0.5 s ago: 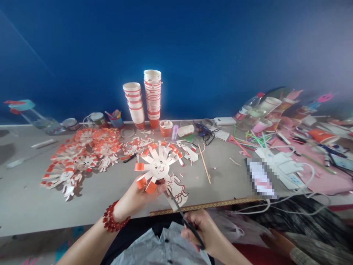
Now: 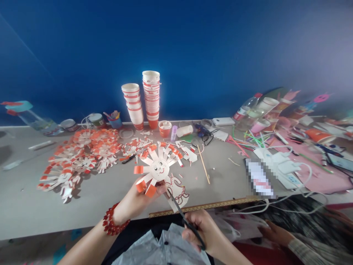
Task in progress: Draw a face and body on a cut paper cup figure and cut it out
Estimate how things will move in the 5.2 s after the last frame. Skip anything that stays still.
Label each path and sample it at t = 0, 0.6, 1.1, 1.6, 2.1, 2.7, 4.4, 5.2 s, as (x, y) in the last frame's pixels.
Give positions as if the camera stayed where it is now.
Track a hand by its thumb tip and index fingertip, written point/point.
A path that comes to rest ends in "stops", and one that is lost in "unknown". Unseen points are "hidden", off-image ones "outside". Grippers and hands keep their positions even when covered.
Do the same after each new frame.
orange and white paper cup figure: (160, 172) (160, 171) (159, 171) (158, 173) (157, 173) (159, 174) (154, 193) (166, 205)
black-handled scissors: (186, 221) (187, 222) (186, 221) (187, 222) (186, 220) (187, 221) (187, 213) (188, 210)
left hand: (166, 184)/(166, 187) (168, 184)/(165, 189) (167, 184)/(165, 188) (166, 186)/(165, 193) (165, 185)/(165, 191) (166, 188)/(168, 187) (143, 172)/(158, 172) (169, 196)/(167, 199)
right hand: (183, 236)/(194, 241) (186, 234)/(192, 241) (184, 236)/(192, 242) (185, 235)/(195, 242) (184, 235)/(195, 236) (184, 236)/(196, 239) (185, 225)/(185, 230) (185, 220)/(188, 222)

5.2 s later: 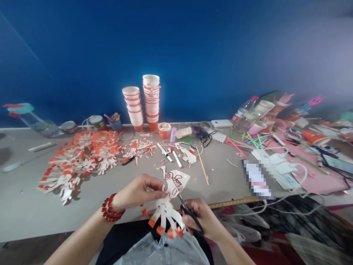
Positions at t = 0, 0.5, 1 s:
orange and white paper cup figure: (166, 205) (165, 213) (166, 215)
black-handled scissors: (188, 211) (190, 218) (189, 219)
right hand: (185, 220)/(187, 223) (189, 230)/(184, 230) (189, 236)/(183, 229)

